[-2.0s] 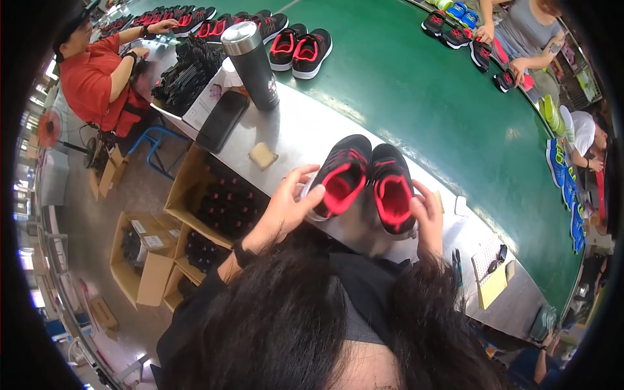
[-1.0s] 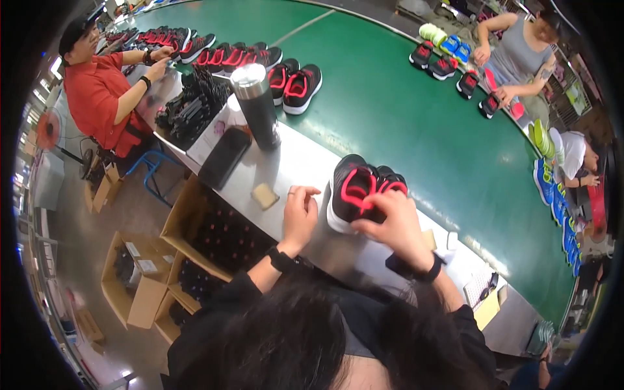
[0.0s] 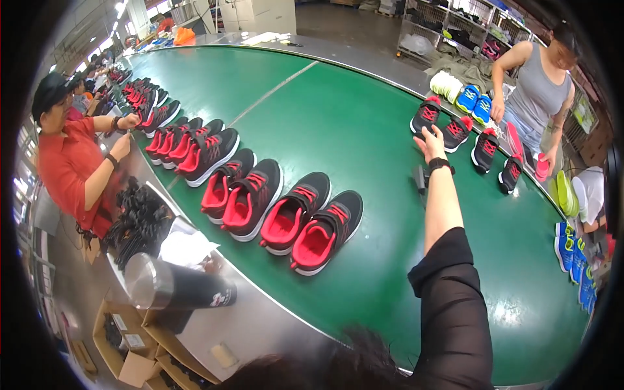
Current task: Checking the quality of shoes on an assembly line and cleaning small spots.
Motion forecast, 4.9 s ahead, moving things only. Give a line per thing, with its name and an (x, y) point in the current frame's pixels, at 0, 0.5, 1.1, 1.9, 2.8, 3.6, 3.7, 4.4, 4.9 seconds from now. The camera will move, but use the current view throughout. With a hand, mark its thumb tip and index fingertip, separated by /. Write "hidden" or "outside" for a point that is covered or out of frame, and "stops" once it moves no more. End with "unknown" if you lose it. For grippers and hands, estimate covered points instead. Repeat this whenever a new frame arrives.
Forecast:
black and red sneaker: (455, 133) (447, 131) (444, 168) outside outside outside stops
black and red sneaker: (425, 116) (425, 118) (416, 177) outside outside outside stops
small white cleaning pad: hidden hidden hidden hidden hidden (418, 388) outside outside (417, 387)
tan rubber cleaning block: (424, 364) (424, 364) (424, 364) (424, 364) outside outside stops
left hand: (289, 333)/(288, 334) (302, 343)/(300, 344) (298, 375)/(295, 374) outside outside outside stops
right hand: (421, 127)/(431, 124) (429, 139)/(441, 139) (441, 202)/(445, 190) outside outside outside/(421, 388) outside outside/(432, 388) outside/(425, 387)

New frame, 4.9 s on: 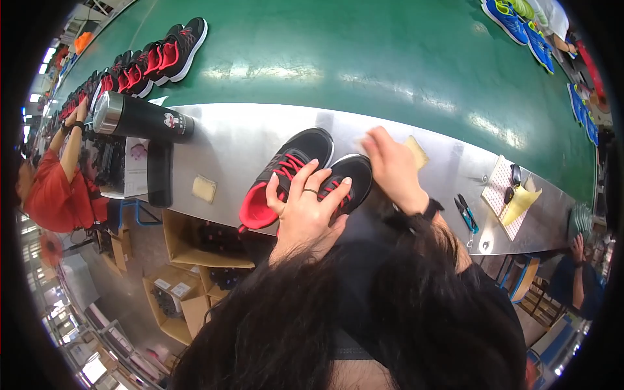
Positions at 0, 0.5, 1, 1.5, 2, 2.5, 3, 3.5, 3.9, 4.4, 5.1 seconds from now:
black and red sneaker: (287, 175) (289, 175) (291, 174) (293, 173) (298, 169) (307, 168) (313, 167) (313, 166) (304, 167) (310, 164) (190, 35)
black and red sneaker: (343, 185) (348, 186) (348, 183) (350, 183) (356, 180) (362, 180) (368, 179) (368, 178) (364, 179) (351, 187) (215, 30)
small white cleaning pad: (367, 146) (382, 167) (385, 166) (387, 165) (406, 171) (405, 159) (409, 161) (412, 164) stops
left hand: (341, 216)/(349, 183) (344, 215)/(351, 183) (345, 213)/(353, 183) (348, 214)/(359, 182) (354, 210)/(364, 178) (363, 209)/(372, 178) (368, 206)/(376, 178) (369, 206)/(377, 177) (365, 214)/(370, 178) (322, 239)/(311, 218) (293, 55)/(278, 41)
right hand: (366, 143)/(370, 140) (384, 158)/(387, 155) (384, 156)/(387, 154) (386, 155)/(389, 153) (404, 166)/(409, 162) (408, 165)/(406, 155) (406, 161)/(410, 152) (395, 150)/(399, 156) (440, 142)/(449, 149) (430, 154)/(438, 151) (397, 94)/(402, 83)

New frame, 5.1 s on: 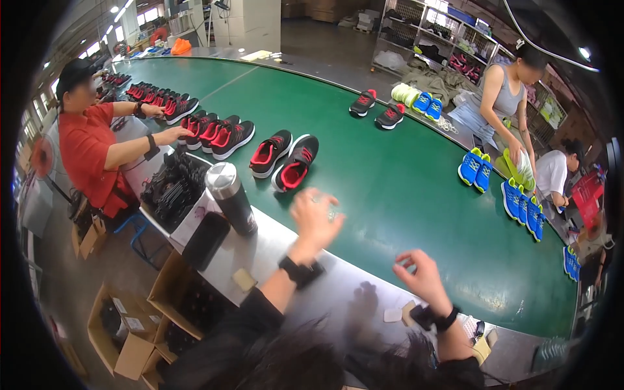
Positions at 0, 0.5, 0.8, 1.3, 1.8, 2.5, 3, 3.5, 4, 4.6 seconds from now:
black and red sneaker: (391, 116) (391, 116) (391, 116) (388, 116) (389, 196) (373, 236) (335, 294) (340, 303) (331, 318) (350, 308)
black and red sneaker: (363, 102) (363, 102) (363, 102) (367, 109) (409, 234) (393, 259) (375, 294) (386, 305) (385, 320) (387, 316)
left hand: (337, 216)/(332, 202) (397, 258)/(394, 255) (392, 264)/(389, 260) (391, 256)/(388, 254) (390, 233)/(386, 234) (330, 292)/(325, 286) (331, 315)/(314, 293) (328, 330)/(337, 311) (317, 342)/(325, 319) (332, 340)/(332, 308)
right hand: (395, 266)/(400, 259) (367, 126)/(368, 122) (353, 112)/(364, 105) (371, 116)/(387, 118) (431, 221)/(427, 206) (393, 244)/(383, 241) (374, 308)/(388, 290) (393, 325)/(389, 307) (393, 342)/(399, 323) (406, 332)/(399, 312)

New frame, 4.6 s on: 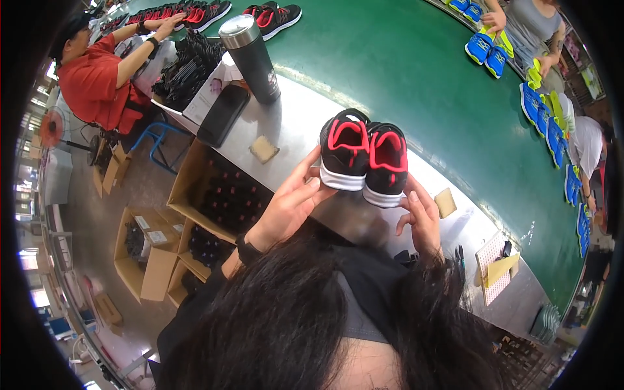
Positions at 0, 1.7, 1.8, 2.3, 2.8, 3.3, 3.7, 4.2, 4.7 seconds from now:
black and red sneaker: (344, 151) (341, 163) (345, 162) (350, 144) (290, 10) stops
black and red sneaker: (386, 164) (380, 178) (380, 178) (389, 171) (350, 22) (363, 34) (322, 33) (305, 33) (295, 22)
small white cleaning pad: (425, 205) (425, 205) (425, 205) (425, 205) (425, 205) (425, 205) (442, 221) hidden hidden
left hand: (316, 178)/(322, 147) (348, 207)/(353, 193) (351, 209)/(356, 194) (373, 218)/(369, 190) (371, 75)/(368, 43) (428, 135)/(426, 132) (363, 43)/(347, 29) (325, 51)/(304, 49) (317, 51)/(286, 54)
right hand: (410, 192)/(404, 170) (401, 193)/(408, 191) (412, 191)/(420, 189) (460, 194)/(475, 186) (462, 213)/(478, 203) (437, 197)/(446, 183) (437, 231)/(449, 208) (442, 218)/(458, 193) (448, 192)/(456, 166)

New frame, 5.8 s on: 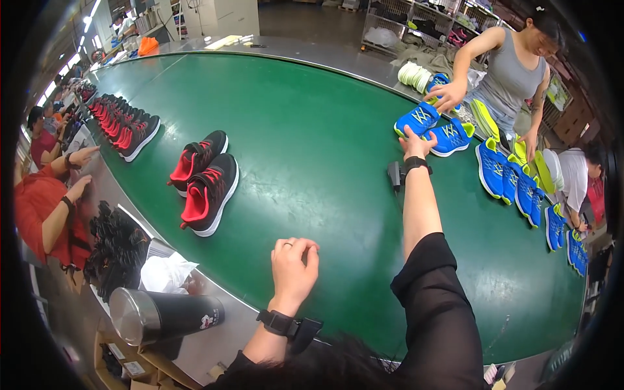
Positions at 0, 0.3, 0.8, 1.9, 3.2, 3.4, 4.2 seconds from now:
blue and lime sneaker: (449, 137) (453, 138) (443, 220) (329, 377) (324, 383) (327, 382) (340, 369)
blue and lime sneaker: (417, 120) (421, 119) (424, 277) (377, 369) (408, 373) (396, 373) (391, 374)
left hand: (312, 248)/(314, 249) (317, 248)/(319, 249) (320, 243)/(322, 243) outside outside outside outside
right hand: (404, 125)/(429, 131) (408, 133)/(429, 133) (480, 248)/(483, 233) outside outside outside outside

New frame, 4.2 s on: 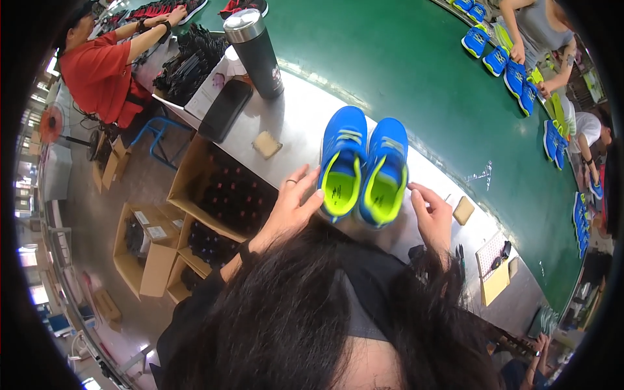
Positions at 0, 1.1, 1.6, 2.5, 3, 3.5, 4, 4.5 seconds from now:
blue and lime sneaker: (342, 162) (306, 10) (287, 14) stops
blue and lime sneaker: (385, 171) (331, 23) (313, 21) stops
blue and lime sneaker: (496, 60) (496, 60) (496, 60) (491, 52) (481, 121) (462, 106) (391, 165) (387, 164)
blue and lime sneaker: (476, 40) (476, 40) (476, 40) (469, 41) (470, 150) (460, 149) (426, 184) (424, 185)
left hand: (313, 187)/(319, 166) (320, 172)/(324, 171) (323, 180)/(327, 178) (321, 179)/(324, 183) (339, 191)/(341, 188) (341, 190)/(346, 188) (387, 225)/(396, 218) (386, 225)/(395, 221)
right hand: (419, 193)/(414, 178) outside (434, 62)/(438, 59) (471, 58)/(484, 63) (502, 161)/(505, 153) (469, 129)/(463, 124) (442, 200)/(440, 194) (497, 248)/(499, 244)

